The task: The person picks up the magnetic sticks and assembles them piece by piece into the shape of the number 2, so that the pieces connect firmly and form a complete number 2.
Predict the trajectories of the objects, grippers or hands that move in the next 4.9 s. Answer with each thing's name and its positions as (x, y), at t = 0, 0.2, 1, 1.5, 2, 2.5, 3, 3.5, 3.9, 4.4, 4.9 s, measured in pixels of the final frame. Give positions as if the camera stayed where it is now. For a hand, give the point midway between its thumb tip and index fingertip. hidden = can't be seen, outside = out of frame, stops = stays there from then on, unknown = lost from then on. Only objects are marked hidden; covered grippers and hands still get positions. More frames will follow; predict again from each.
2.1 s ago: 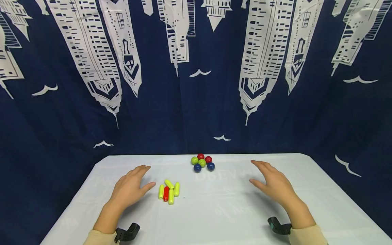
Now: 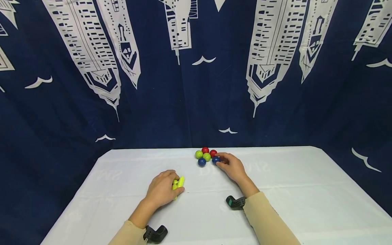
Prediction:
yellow magnetic stick: (181, 182) (182, 181) (188, 174) (206, 174) (207, 177) stops
blue magnetic ball: (216, 161) (216, 161) (216, 160) (216, 160) (217, 160) (216, 161) (218, 167) (220, 176) stops
left hand: (185, 184) (184, 184) (191, 176) (206, 175) (207, 178) stops
right hand: (220, 159) (220, 159) (221, 159) (221, 159) (221, 159) (221, 160) (223, 166) (223, 175) stops

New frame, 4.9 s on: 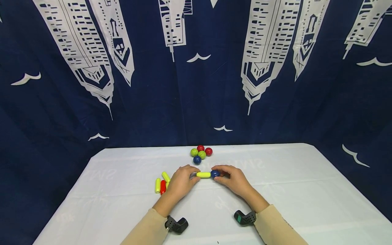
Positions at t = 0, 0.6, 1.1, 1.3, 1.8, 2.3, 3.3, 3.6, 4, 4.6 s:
blue magnetic ball: (197, 160) (197, 160) (198, 160) (197, 160) (197, 160) (194, 160) (190, 175) stops
left hand: (204, 175) (195, 163) (200, 156) (202, 157) (202, 159) (199, 159) (195, 176) stops

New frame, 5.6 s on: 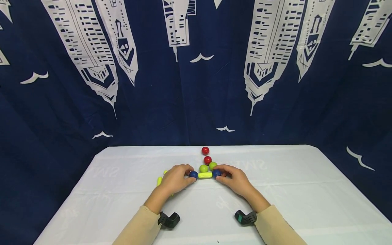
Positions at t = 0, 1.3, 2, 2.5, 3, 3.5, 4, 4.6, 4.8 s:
yellow magnetic stick: hidden (170, 189) (170, 189) (171, 189) (173, 188) (176, 180) (190, 183) (194, 186) (194, 186)
left hand: (199, 175) (185, 174) (176, 189) (176, 189) (177, 188) (181, 181) (196, 185) (199, 189) (199, 189)

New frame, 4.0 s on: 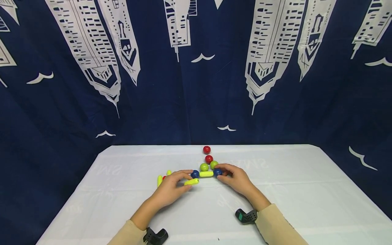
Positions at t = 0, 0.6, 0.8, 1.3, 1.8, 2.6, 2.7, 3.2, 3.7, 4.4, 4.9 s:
yellow magnetic stick: (191, 182) (195, 185) (195, 185) (202, 178) (218, 180) (217, 180) (216, 180) (218, 182) stops
left hand: (197, 184) (200, 187) (200, 187) (207, 180) (222, 183) (221, 183) (220, 182) (223, 181) (212, 174) (201, 174) (201, 174)

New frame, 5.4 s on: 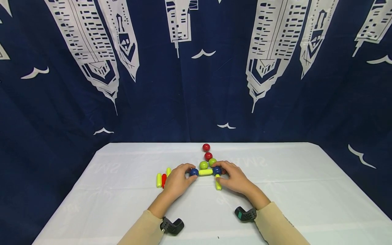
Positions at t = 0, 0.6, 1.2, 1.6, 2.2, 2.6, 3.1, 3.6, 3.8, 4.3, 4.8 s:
green magnetic ball: (213, 162) (213, 162) (213, 162) (213, 162) (213, 162) (213, 162) (214, 163) (219, 161) (222, 166) (223, 194) (222, 194)
right hand: (219, 173) (220, 172) (220, 171) (220, 169) (220, 168) (222, 160) (219, 163) (222, 161) (225, 166) (226, 194) (225, 194)

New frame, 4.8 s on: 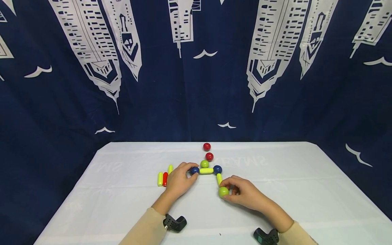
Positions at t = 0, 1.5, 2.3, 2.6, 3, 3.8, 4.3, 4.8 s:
right hand: (226, 193) (223, 182) (223, 183) (224, 182) (224, 179) (221, 166) stops

